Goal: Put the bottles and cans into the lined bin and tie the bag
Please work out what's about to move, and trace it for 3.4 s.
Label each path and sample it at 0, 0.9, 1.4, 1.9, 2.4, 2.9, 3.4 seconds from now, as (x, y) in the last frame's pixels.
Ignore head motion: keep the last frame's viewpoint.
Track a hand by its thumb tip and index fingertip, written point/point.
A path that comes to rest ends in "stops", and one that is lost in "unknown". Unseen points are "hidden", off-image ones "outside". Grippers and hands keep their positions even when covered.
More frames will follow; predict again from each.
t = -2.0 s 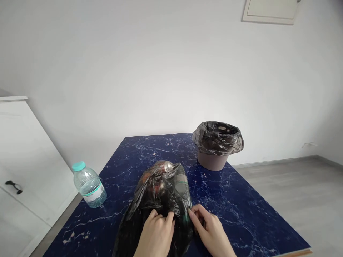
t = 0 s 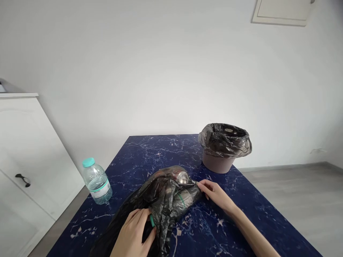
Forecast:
black plastic bag: (156, 201) (168, 211) (171, 213) (162, 209) stops
clear water bottle with teal cap: (177, 203) (173, 202) (146, 205) (112, 174) (124, 176) (120, 178) (119, 177)
left hand: (151, 224)/(155, 214) (151, 215)/(146, 197) (123, 209)/(116, 196) (103, 165)/(87, 153) (124, 158)/(118, 151) (118, 157)/(111, 149) (117, 159)/(110, 150)
right hand: (198, 183)/(198, 189) (210, 176)/(211, 184) (215, 174)/(217, 184) stops

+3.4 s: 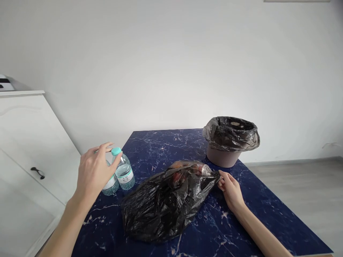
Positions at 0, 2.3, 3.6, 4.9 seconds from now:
black plastic bag: (166, 202) (180, 197) (177, 201) (194, 183)
orange soda can: hidden hidden (173, 186) (135, 204)
orange soda can: hidden (197, 168) (206, 186) (217, 171)
left hand: (120, 152)/(114, 144) (188, 178)/(184, 160) (184, 193)/(185, 169) (128, 198)/(141, 195)
right hand: (219, 170)/(222, 179) (222, 168)/(222, 175) (201, 192)/(201, 168) (226, 168)/(222, 165)

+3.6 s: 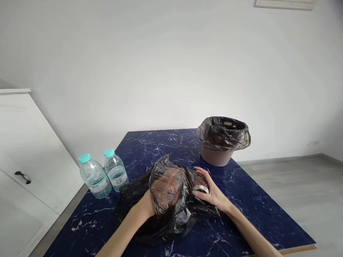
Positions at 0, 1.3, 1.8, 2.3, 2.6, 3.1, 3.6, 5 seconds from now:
black plastic bag: (171, 202) (189, 183) (187, 185) (185, 186) (184, 186) (181, 189) (174, 197) (182, 199)
orange soda can: (167, 187) (128, 207) (102, 217) (67, 229) (77, 222) (89, 203) (92, 198) (92, 198)
orange soda can: (200, 186) (211, 171) (211, 171) (210, 172) (210, 172) (205, 176) (201, 186) (203, 183)
left hand: (178, 194)/(179, 169) (121, 201)/(135, 198) unknown
right hand: (195, 193)/(196, 168) (219, 168)/(216, 164) (218, 168)/(215, 164) (218, 169)/(213, 166) (217, 169)/(213, 166) (212, 172)/(206, 170) (200, 187)/(195, 173) (202, 181)/(196, 170)

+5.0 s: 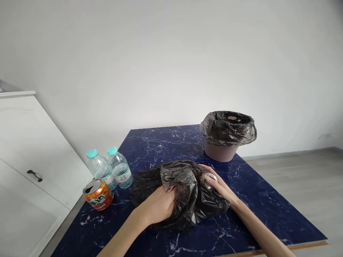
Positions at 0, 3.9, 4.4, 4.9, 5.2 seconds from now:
black plastic bag: (185, 194) (201, 203) (201, 204) (198, 204) (200, 200)
orange soda can: (207, 178) (124, 193) (122, 190) stops
left hand: (175, 198)/(185, 199) (137, 190)/(117, 177) (135, 188)/(115, 173) (180, 222)/(183, 196) (173, 207)/(176, 186)
right hand: (205, 176)/(199, 166) (233, 171)/(233, 163) (231, 172)/(232, 164) (224, 172)/(224, 167) (231, 168)/(235, 176)

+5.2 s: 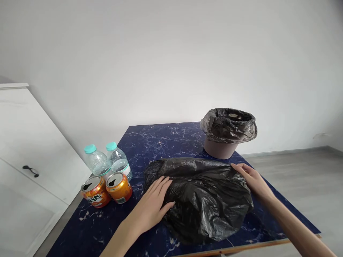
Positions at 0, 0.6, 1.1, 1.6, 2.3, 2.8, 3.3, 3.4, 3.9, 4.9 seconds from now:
black plastic bag: (199, 196) (196, 201) (196, 206) (192, 207) (190, 204) (188, 207) (186, 211) (186, 209) (186, 206) (183, 203)
left hand: (172, 203)/(175, 182) (175, 196)/(177, 183) (166, 181)/(169, 175) (176, 240)/(179, 187) (178, 217)/(173, 177) outside/(183, 224) (147, 222)/(143, 238) (146, 219)/(141, 235) (155, 223)/(165, 215) (164, 216)/(168, 199)
right hand: (230, 165)/(234, 173) (211, 199)/(203, 185) (216, 244)/(202, 191) outside/(200, 202) (207, 197)/(202, 177) (243, 251)/(213, 204) (228, 210)/(234, 220) (223, 205)/(232, 215) (225, 192)/(224, 179) (191, 216)/(189, 188)

